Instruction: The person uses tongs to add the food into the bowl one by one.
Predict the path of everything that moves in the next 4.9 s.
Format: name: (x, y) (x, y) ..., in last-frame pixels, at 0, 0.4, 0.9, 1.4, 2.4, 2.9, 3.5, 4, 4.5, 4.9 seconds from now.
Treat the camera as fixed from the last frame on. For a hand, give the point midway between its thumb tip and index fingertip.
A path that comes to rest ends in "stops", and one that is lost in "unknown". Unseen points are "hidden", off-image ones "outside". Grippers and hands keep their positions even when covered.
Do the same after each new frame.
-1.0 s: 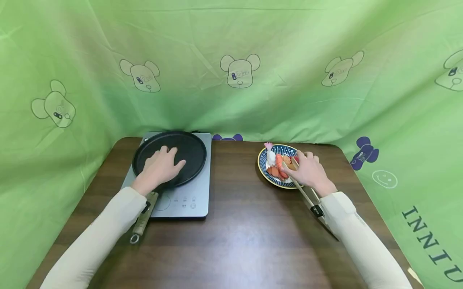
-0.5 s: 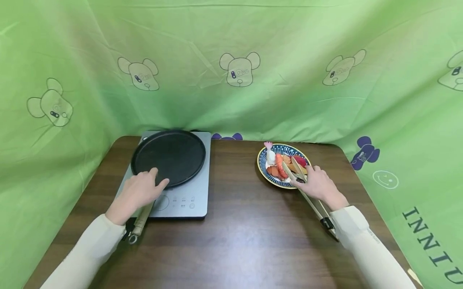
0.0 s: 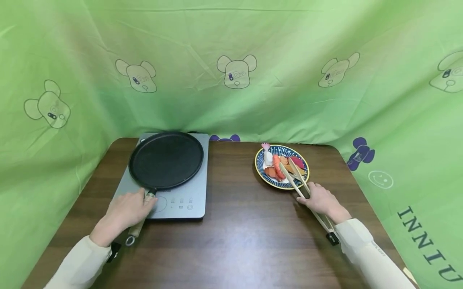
cream kitchen tongs: (305, 193) (304, 190) (305, 191) (307, 186) (323, 181) (324, 182) (324, 182) (322, 180) (317, 181) (310, 179)
flat yellow-orange food slice: (292, 169) (292, 169) (292, 169) (292, 169) (292, 169) (292, 169) (294, 163) (295, 157) (290, 154) (282, 151)
left hand: (152, 203) (152, 210) (148, 208) (148, 207) (149, 207) (148, 207) (149, 207) (148, 210) stops
right hand: (309, 196) (309, 198) (314, 202) (320, 195) (336, 188) (338, 188) (339, 191) (339, 191) (332, 192) (324, 189)

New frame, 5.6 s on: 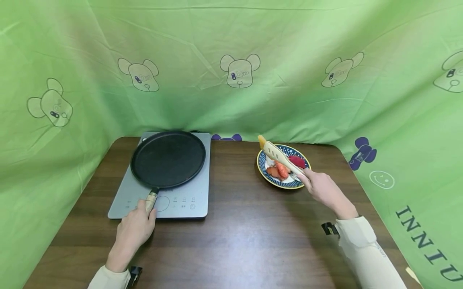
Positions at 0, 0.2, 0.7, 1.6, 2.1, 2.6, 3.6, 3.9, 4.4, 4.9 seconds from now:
cream kitchen tongs: (294, 169) (287, 166) (268, 160) (231, 161) (217, 160) (208, 162) (197, 158) (195, 157) (188, 154) (186, 153)
flat yellow-orange food slice: (262, 141) (252, 137) (233, 132) (193, 139) (181, 140) (173, 146) (163, 144) (164, 144) (159, 142) (159, 142)
right hand: (307, 180) (299, 176) (280, 170) (243, 170) (231, 169) (221, 170) (209, 164) (206, 163) (199, 160) (196, 159)

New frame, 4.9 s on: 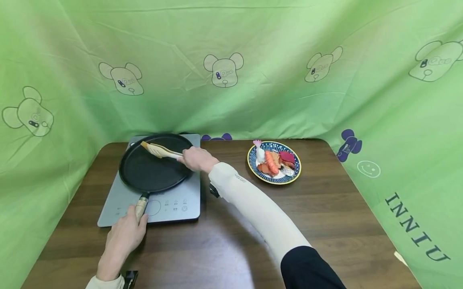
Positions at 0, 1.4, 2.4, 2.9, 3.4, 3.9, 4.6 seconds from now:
cream kitchen tongs: (174, 155) (174, 150) (230, 144) (263, 157) (280, 163) (285, 173) (284, 172)
right hand: (186, 161) (185, 156) (244, 148) (277, 162) (297, 171) (304, 182) (300, 183)

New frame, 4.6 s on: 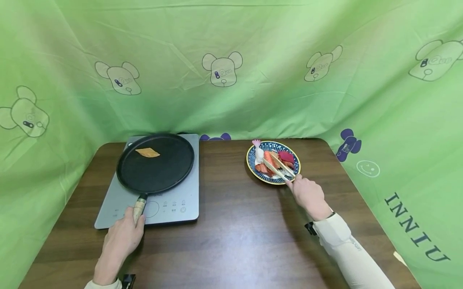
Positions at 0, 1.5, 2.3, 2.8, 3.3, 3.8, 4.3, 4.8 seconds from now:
cream kitchen tongs: (284, 173) (289, 176) (289, 173) (289, 172) (285, 169) (266, 162) (233, 157) (205, 160)
red scored sausage: (271, 162) (271, 160) (270, 153) (269, 150) (263, 146) (240, 138) (206, 136) (177, 142)
right hand: (299, 184) (303, 187) (303, 184) (302, 183) (297, 180) (275, 170) (246, 168) (222, 170)

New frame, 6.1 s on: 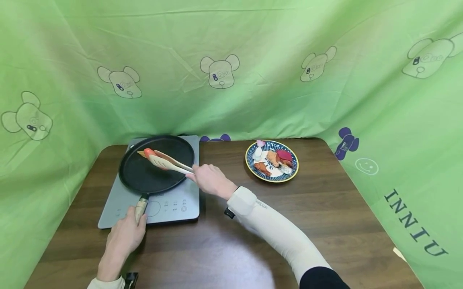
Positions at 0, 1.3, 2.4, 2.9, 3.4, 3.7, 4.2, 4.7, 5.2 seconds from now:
cream kitchen tongs: (181, 169) (170, 163) (165, 160) (163, 160) (163, 159) (164, 159) (165, 157) (169, 154) (184, 150)
red scored sausage: (153, 154) (147, 153) (145, 152) (143, 153) (143, 151) (144, 150) (143, 156) (138, 173) (138, 173)
right hand: (196, 176) (183, 170) (178, 166) (176, 167) (176, 166) (176, 165) (175, 164) (179, 160) (195, 157)

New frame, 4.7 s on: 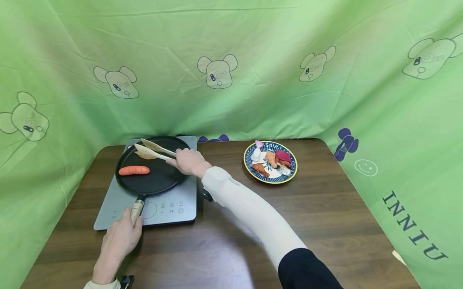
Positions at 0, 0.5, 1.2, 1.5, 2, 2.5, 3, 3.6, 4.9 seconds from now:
cream kitchen tongs: (166, 155) (181, 151) (203, 147) (218, 147) (240, 147) (263, 147) (284, 152) (300, 157) (307, 164)
right hand: (176, 160) (192, 158) (215, 155) (229, 153) (250, 154) (273, 155) (292, 157) (311, 164) (319, 170)

